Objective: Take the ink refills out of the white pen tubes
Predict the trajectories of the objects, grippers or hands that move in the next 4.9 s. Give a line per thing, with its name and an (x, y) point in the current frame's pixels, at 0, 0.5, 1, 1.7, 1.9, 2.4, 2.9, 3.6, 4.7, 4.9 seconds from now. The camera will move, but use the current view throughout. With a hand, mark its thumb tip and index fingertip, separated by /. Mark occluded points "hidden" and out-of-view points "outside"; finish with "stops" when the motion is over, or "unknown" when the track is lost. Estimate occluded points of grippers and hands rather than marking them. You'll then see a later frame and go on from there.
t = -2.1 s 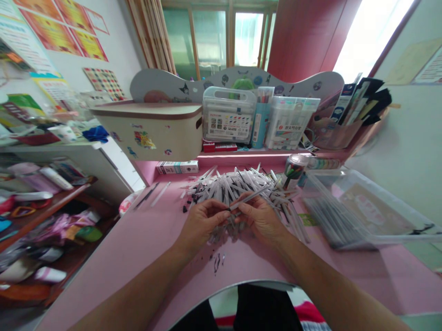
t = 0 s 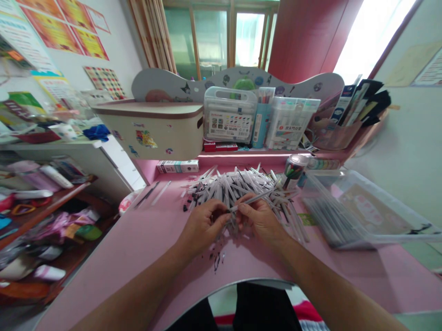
white pen tube: (251, 200) (251, 201) (251, 200) (253, 199) (243, 194) (236, 201) (220, 202) (218, 206) stops
left hand: (228, 214)/(226, 218) (227, 216)/(226, 215) (225, 215)/(226, 217) (194, 190)/(194, 186) (180, 191)/(179, 191) (181, 189)/(181, 190) (201, 194)/(203, 193) (204, 198)/(205, 198) (209, 204)/(208, 202) (204, 195)/(206, 191)
right hand: (238, 204)/(240, 206) (238, 204)/(240, 206) (236, 205)/(238, 206) (239, 204)/(244, 204) (239, 205)/(240, 206) (237, 212)/(231, 205) (235, 213)/(234, 210) (231, 216)/(229, 215) (231, 215)/(229, 220) (227, 222)/(228, 223)

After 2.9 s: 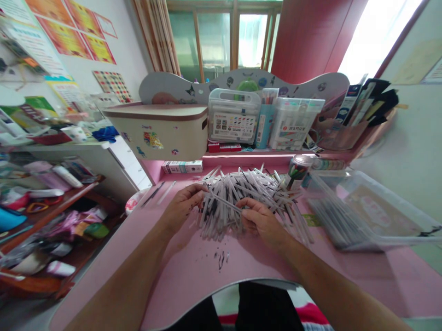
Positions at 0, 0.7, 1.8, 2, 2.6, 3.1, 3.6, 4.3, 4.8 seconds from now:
white pen tube: (224, 202) (223, 206) (224, 209) (221, 208) (351, 162) hidden hidden hidden hidden
left hand: (206, 194)/(208, 193) (209, 198)/(210, 198) (214, 203)/(213, 202) (209, 195)/(211, 191) (199, 188)/(195, 182) (196, 187)/(193, 181) (189, 186)/(188, 182) (204, 209)/(200, 215) (202, 208)/(199, 213)
right hand: (240, 213)/(238, 210) (236, 216)/(233, 214) (236, 215)/(233, 220) (231, 221)/(233, 223) (363, 186)/(364, 185) (366, 224)/(369, 229) (347, 179)/(341, 179) (249, 217)/(240, 214) (249, 217)/(241, 214)

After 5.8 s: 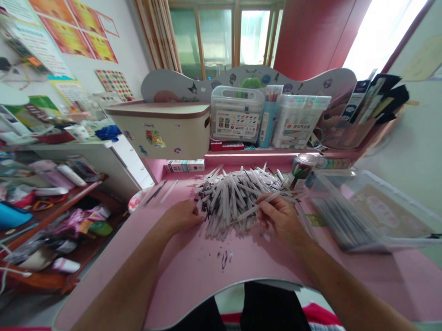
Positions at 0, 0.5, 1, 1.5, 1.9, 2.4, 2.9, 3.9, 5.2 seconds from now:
white pen tube: (257, 208) (257, 209) (258, 208) (264, 196) (266, 193) (263, 202) (253, 204) (255, 213) (262, 203)
thin black ink refill: hidden hidden hidden (213, 209) (227, 220) (233, 221) (237, 209) hidden hidden
left hand: (201, 219)/(195, 225) (198, 221)/(196, 225) (193, 217)/(191, 220) (196, 229)/(198, 229) (201, 241)/(204, 239) (202, 238)/(204, 236) (228, 215)/(224, 213) (230, 220)/(221, 221) (208, 195)/(209, 189)
right hand: (260, 203)/(258, 204) (259, 204)/(257, 205) (257, 206)/(256, 206) (268, 195)/(264, 196) (273, 191)/(269, 194) (271, 193)/(268, 196) (260, 203)/(255, 201) (258, 206)/(253, 208) (262, 203)/(258, 201)

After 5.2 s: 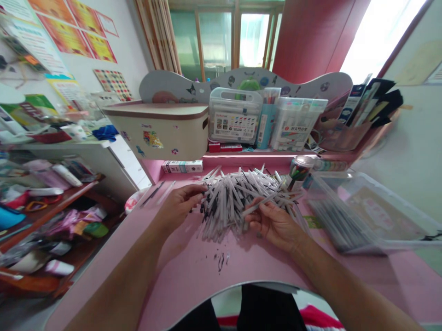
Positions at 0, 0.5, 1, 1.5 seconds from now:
left hand: (205, 197)/(207, 191) (232, 213)/(229, 206) (234, 216)/(232, 212) (228, 215)/(232, 213)
right hand: (259, 205)/(255, 203) (256, 206)/(253, 202) (253, 208)/(249, 204) (250, 210)/(247, 206)

